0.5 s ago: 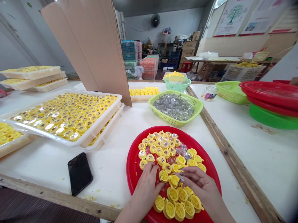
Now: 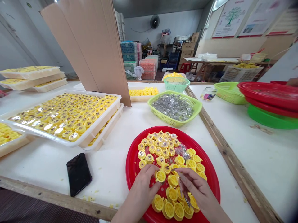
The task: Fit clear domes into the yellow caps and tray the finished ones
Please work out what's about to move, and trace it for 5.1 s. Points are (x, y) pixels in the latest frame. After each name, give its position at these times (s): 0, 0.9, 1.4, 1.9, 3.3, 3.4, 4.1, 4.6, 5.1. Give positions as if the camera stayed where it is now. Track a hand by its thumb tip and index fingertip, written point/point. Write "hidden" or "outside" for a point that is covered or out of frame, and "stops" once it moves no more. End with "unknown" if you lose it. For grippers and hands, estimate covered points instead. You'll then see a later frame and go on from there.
yellow cap: (161, 177) (173, 189) (170, 196) (161, 185) hidden hidden (151, 172) stops
yellow cap: (158, 203) hidden hidden hidden (160, 182) (162, 182) (172, 185) (172, 191) (171, 190)
clear plastic dome: (176, 173) (174, 188) (167, 186) (162, 185) hidden hidden (151, 171) stops
clear plastic dome: hidden hidden hidden hidden (169, 170) (171, 170) (174, 184) (173, 190) (172, 189)
left hand: (159, 182)/(162, 171) (178, 199)/(179, 186) (173, 196)/(180, 196) (158, 184)/(162, 180) (169, 191)/(163, 173) (173, 192)/(165, 178) (185, 202)/(173, 176) (175, 195)/(176, 181) (172, 191)/(178, 185)
right hand: (181, 175)/(175, 172) (180, 185)/(177, 175) unknown

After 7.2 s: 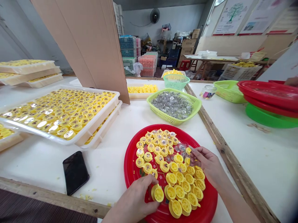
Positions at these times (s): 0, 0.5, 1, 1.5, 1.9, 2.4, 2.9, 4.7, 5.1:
yellow cap: (158, 194) (155, 181) (159, 181) (171, 190) (175, 193) (178, 209) (170, 184) (163, 208) (147, 177)
clear plastic dome: (192, 155) (187, 160) (182, 167) (183, 169) (179, 177) (180, 188) (186, 178) (164, 207) (155, 186)
left hand: (152, 203)/(157, 186) (155, 186)/(156, 173) (163, 185)/(161, 176) (182, 200)/(177, 185) (186, 207)/(182, 190) outside/(186, 205) (178, 193)/(174, 181) (160, 206)/(164, 199) (143, 178)/(147, 171)
right hand: (192, 149)/(193, 153) (185, 175)/(175, 164) (183, 171)/(182, 169) (184, 170)/(183, 168) (181, 179)/(182, 185) (180, 183)/(182, 190) (186, 172)/(185, 176) (172, 193)/(172, 175) (179, 151)/(178, 149)

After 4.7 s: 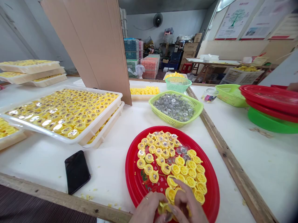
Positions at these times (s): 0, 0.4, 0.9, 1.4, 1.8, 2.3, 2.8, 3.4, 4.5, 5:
yellow cap: (164, 209) (148, 179) (150, 168) stops
yellow cap: (171, 195) (171, 195) (171, 195) (167, 194) (168, 194) (163, 192) (170, 186) (175, 187) (176, 195) (175, 214)
clear plastic dome: (165, 209) (157, 188) (149, 169) (149, 169) (149, 169) (149, 169) hidden hidden hidden hidden
clear plastic dome: hidden hidden hidden hidden hidden (176, 171) (183, 184) (179, 186) (175, 194) (175, 213)
left hand: (161, 208)/(165, 201) (144, 179)/(148, 173) (161, 200)/(168, 190) (164, 200)/(166, 185) (166, 200)/(169, 188) (159, 199)/(165, 188) (169, 194)/(171, 182) (179, 197)/(177, 185) (177, 200)/(179, 190) (175, 215)/(180, 206)
right hand: (174, 195)/(174, 177) (180, 153)/(179, 151) (174, 158)/(176, 158) (175, 159)/(176, 158) (173, 169)/(174, 167) (177, 169)/(178, 170) (189, 180)/(185, 173) (182, 179)/(180, 182) unknown

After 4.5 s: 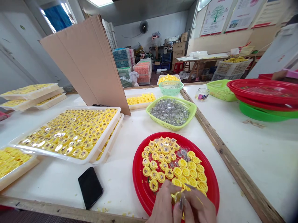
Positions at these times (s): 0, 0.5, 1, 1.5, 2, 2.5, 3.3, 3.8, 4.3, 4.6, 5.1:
yellow cap: (177, 197) (179, 213) (168, 198) (167, 198) hidden hidden hidden hidden hidden hidden hidden
yellow cap: (176, 183) (176, 183) (176, 183) (176, 183) (176, 183) (175, 188) (176, 189) (177, 190) (184, 192) (185, 191) (185, 188)
clear plastic dome: (177, 196) (180, 213) (168, 198) (167, 197) hidden hidden hidden hidden hidden hidden hidden
clear plastic dome: hidden hidden hidden hidden hidden (193, 179) hidden hidden (198, 190) (186, 191) (187, 189)
left hand: (179, 201)/(181, 192) (179, 214)/(183, 206) (167, 201)/(168, 189) (163, 199)/(166, 188) (168, 190)/(170, 178) (173, 192)/(174, 183) (176, 194)/(174, 185) (177, 194)/(176, 185) (188, 199)/(185, 187) (187, 199)/(190, 187) (183, 195)/(185, 182)

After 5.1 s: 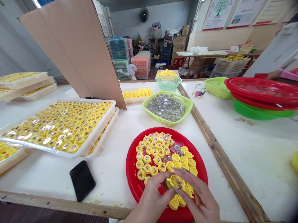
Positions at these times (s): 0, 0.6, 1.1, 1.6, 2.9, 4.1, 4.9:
yellow cap: (176, 181) (180, 187) (175, 186) (164, 186) hidden hidden hidden
yellow cap: (174, 203) (174, 203) (174, 203) (174, 203) (173, 201) (159, 186) (160, 180)
clear plastic dome: (177, 182) (180, 185) (175, 185) (164, 185) hidden hidden hidden
left hand: (174, 188)/(177, 175) (188, 215)/(181, 180) (170, 184)/(173, 174) (163, 185)/(164, 180) (174, 207)/(171, 192) (162, 192)/(158, 183) (166, 187)/(158, 174)
right hand: (182, 190)/(183, 174) (185, 197)/(191, 177) (175, 193)/(175, 170) (169, 183)/(163, 174) (166, 156)/(166, 159) (166, 164)/(164, 164) (167, 170)/(158, 167)

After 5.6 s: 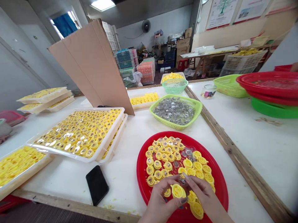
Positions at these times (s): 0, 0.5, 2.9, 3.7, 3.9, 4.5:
yellow cap: (178, 193) (179, 193) (180, 202) hidden hidden hidden
clear plastic dome: (183, 181) (181, 183) (180, 201) hidden hidden hidden
left hand: (185, 200)/(180, 188) (188, 203)/(182, 188) (178, 200)/(180, 196) (182, 201)/(189, 192) (187, 201)/(191, 193) (188, 211)/(185, 197)
right hand: (185, 178)/(183, 188) (185, 182)/(181, 181) unknown

